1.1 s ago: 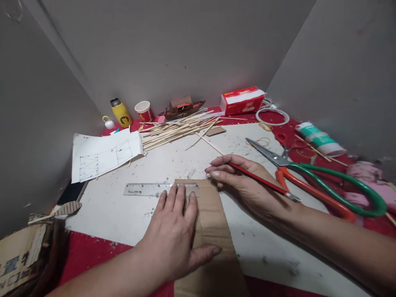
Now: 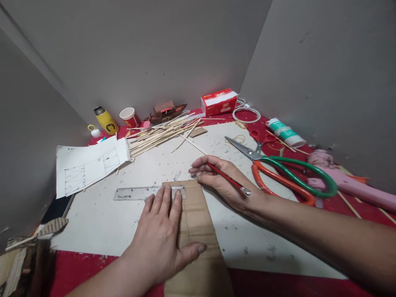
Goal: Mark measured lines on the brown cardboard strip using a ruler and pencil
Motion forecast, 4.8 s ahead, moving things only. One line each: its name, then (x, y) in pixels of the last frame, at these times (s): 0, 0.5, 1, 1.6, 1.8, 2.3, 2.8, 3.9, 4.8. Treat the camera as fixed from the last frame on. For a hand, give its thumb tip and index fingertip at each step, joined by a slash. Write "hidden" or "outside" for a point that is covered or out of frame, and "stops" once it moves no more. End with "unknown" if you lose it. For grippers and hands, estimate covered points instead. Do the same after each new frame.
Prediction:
red pencil: (225, 177) (227, 174) (229, 174) (231, 175) (230, 175) (221, 188) (214, 193) stops
left hand: (203, 248)/(180, 193) (203, 248)/(180, 193) (204, 247)/(180, 193) (203, 248)/(181, 194) (203, 247)/(181, 193) (203, 246)/(181, 194) (199, 238)/(177, 190) (198, 241)/(178, 194) (199, 243)/(178, 193)
right hand: (194, 176)/(194, 167) (194, 173)/(197, 164) (194, 172)/(197, 163) (192, 171)/(194, 165) (192, 170)/(194, 165) (194, 173)/(188, 173) (195, 181)/(186, 179) stops

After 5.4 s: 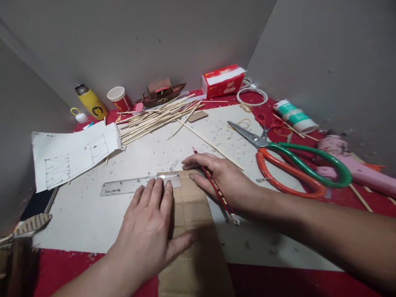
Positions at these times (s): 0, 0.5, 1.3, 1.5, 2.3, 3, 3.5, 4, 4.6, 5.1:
clear plastic ruler: (141, 185) (136, 185) (81, 190) (148, 154) (193, 166) (198, 163) stops
red pencil: (215, 185) (214, 185) (243, 216) (229, 210) (244, 166) (233, 158) (230, 160) (229, 161) (227, 162) (231, 157)
left hand: (192, 234)/(170, 185) (157, 191)/(151, 173) (65, 149)/(72, 144) (140, 139)/(129, 150) (154, 167)/(153, 165) (162, 163)/(165, 161) (162, 164)/(166, 161) (161, 165)/(164, 163) stops
right hand: (193, 175)/(182, 168) (193, 174)/(182, 168) (187, 185)/(177, 170) (181, 194)/(168, 165) (198, 170)/(197, 166) (203, 152)/(195, 146) (201, 154)/(194, 148) (200, 155)/(194, 147) (200, 156)/(195, 147) (206, 148)/(196, 134)

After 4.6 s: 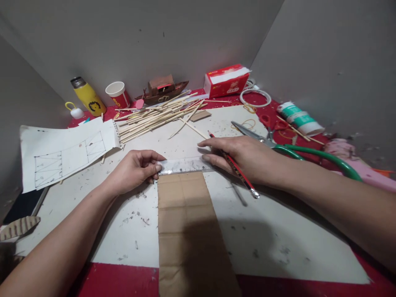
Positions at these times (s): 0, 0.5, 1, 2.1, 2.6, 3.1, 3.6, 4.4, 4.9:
clear plastic ruler: (201, 164) (203, 163) (205, 164) (202, 165) (202, 165) (202, 165) (203, 165) (202, 165) (194, 153)
red pencil: (233, 163) (238, 158) (296, 139) (239, 175) (230, 179) (240, 176) (253, 174) (242, 159) (274, 164)
left hand: (164, 167)/(166, 163) (164, 168)/(166, 164) (163, 167)/(166, 165) (164, 169)/(167, 167) (163, 169)/(167, 167) (163, 169)/(167, 167) (164, 169)/(166, 166) (164, 168)/(166, 167) (158, 161)/(156, 156)
right hand: (204, 156)/(197, 147) (212, 147)/(201, 133) (255, 109)/(204, 136) (182, 170)/(183, 168) (176, 174)/(179, 177) (183, 163)/(182, 163) (192, 155)/(186, 153) (188, 159)/(183, 161) (207, 140)/(199, 142)

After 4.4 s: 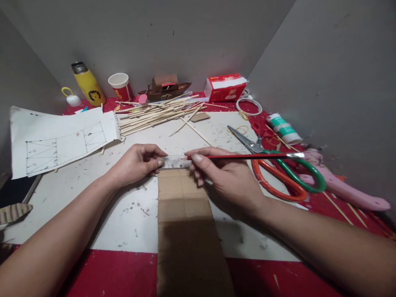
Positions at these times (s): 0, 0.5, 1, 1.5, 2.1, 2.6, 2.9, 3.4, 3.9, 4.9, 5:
clear plastic ruler: (203, 162) (198, 150) (205, 121) (149, 144) (135, 164) (138, 163) (154, 155) (164, 129) (191, 157) (199, 153) (200, 153)
red pencil: (241, 157) (270, 161) (239, 178) (233, 182) (228, 165) (225, 167) (230, 166) (251, 194) (237, 160) (243, 183) (234, 218)
left hand: (166, 163)/(167, 162) (161, 155)/(159, 150) (191, 172)/(175, 167) (177, 164)/(184, 158) (160, 160)/(139, 167) (159, 157)/(143, 166) (162, 150)/(155, 159) (182, 140)/(163, 139) (148, 144)/(152, 139) (165, 160)/(162, 161) (165, 160)/(163, 162)
right hand: (192, 154)/(186, 157) (214, 138)/(204, 139) (190, 156)/(186, 156) (189, 164)/(174, 161) (194, 148)/(185, 149) (192, 152)/(183, 152) (191, 151)/(187, 147) (188, 174)/(177, 165) (200, 150)/(201, 157) (204, 159)/(194, 156) (193, 189)/(186, 191)

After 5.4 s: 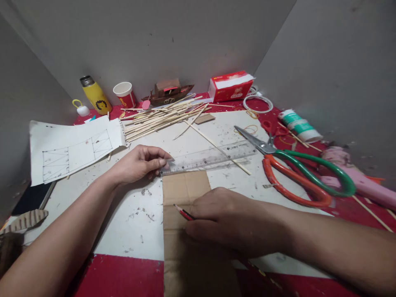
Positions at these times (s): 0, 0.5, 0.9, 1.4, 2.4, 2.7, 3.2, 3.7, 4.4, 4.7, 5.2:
clear plastic ruler: (208, 158) (213, 160) (210, 161) (210, 161) (210, 161) (209, 161) (209, 161) (207, 162) (206, 163) (205, 164) (202, 164)
red pencil: (223, 243) (213, 248) (211, 242) (209, 243) (212, 243) (211, 243) (214, 243) (222, 237) (251, 221) (279, 174) (235, 191)
right hand: (190, 226)/(208, 239) (186, 237)/(178, 236) (187, 236)/(178, 235) (188, 235)/(180, 236) (189, 236)/(178, 234) (188, 235)/(178, 234) (187, 234)/(177, 232) (187, 227)/(175, 224) (197, 192)/(182, 186) (206, 163)/(198, 171) (185, 180)/(186, 179)

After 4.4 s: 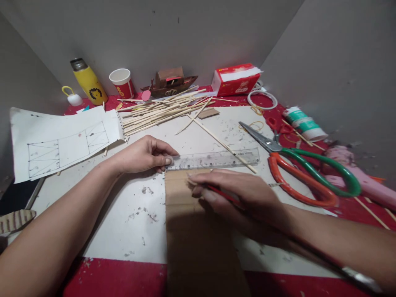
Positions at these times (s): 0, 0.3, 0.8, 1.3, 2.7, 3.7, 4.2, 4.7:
red pencil: (272, 227) (313, 176) (247, 192) (238, 198) (234, 190) stops
right hand: (205, 192)/(189, 186) (219, 161)/(207, 170) (190, 178)/(191, 177) (192, 181)/(183, 174) (195, 176)/(186, 177) stops

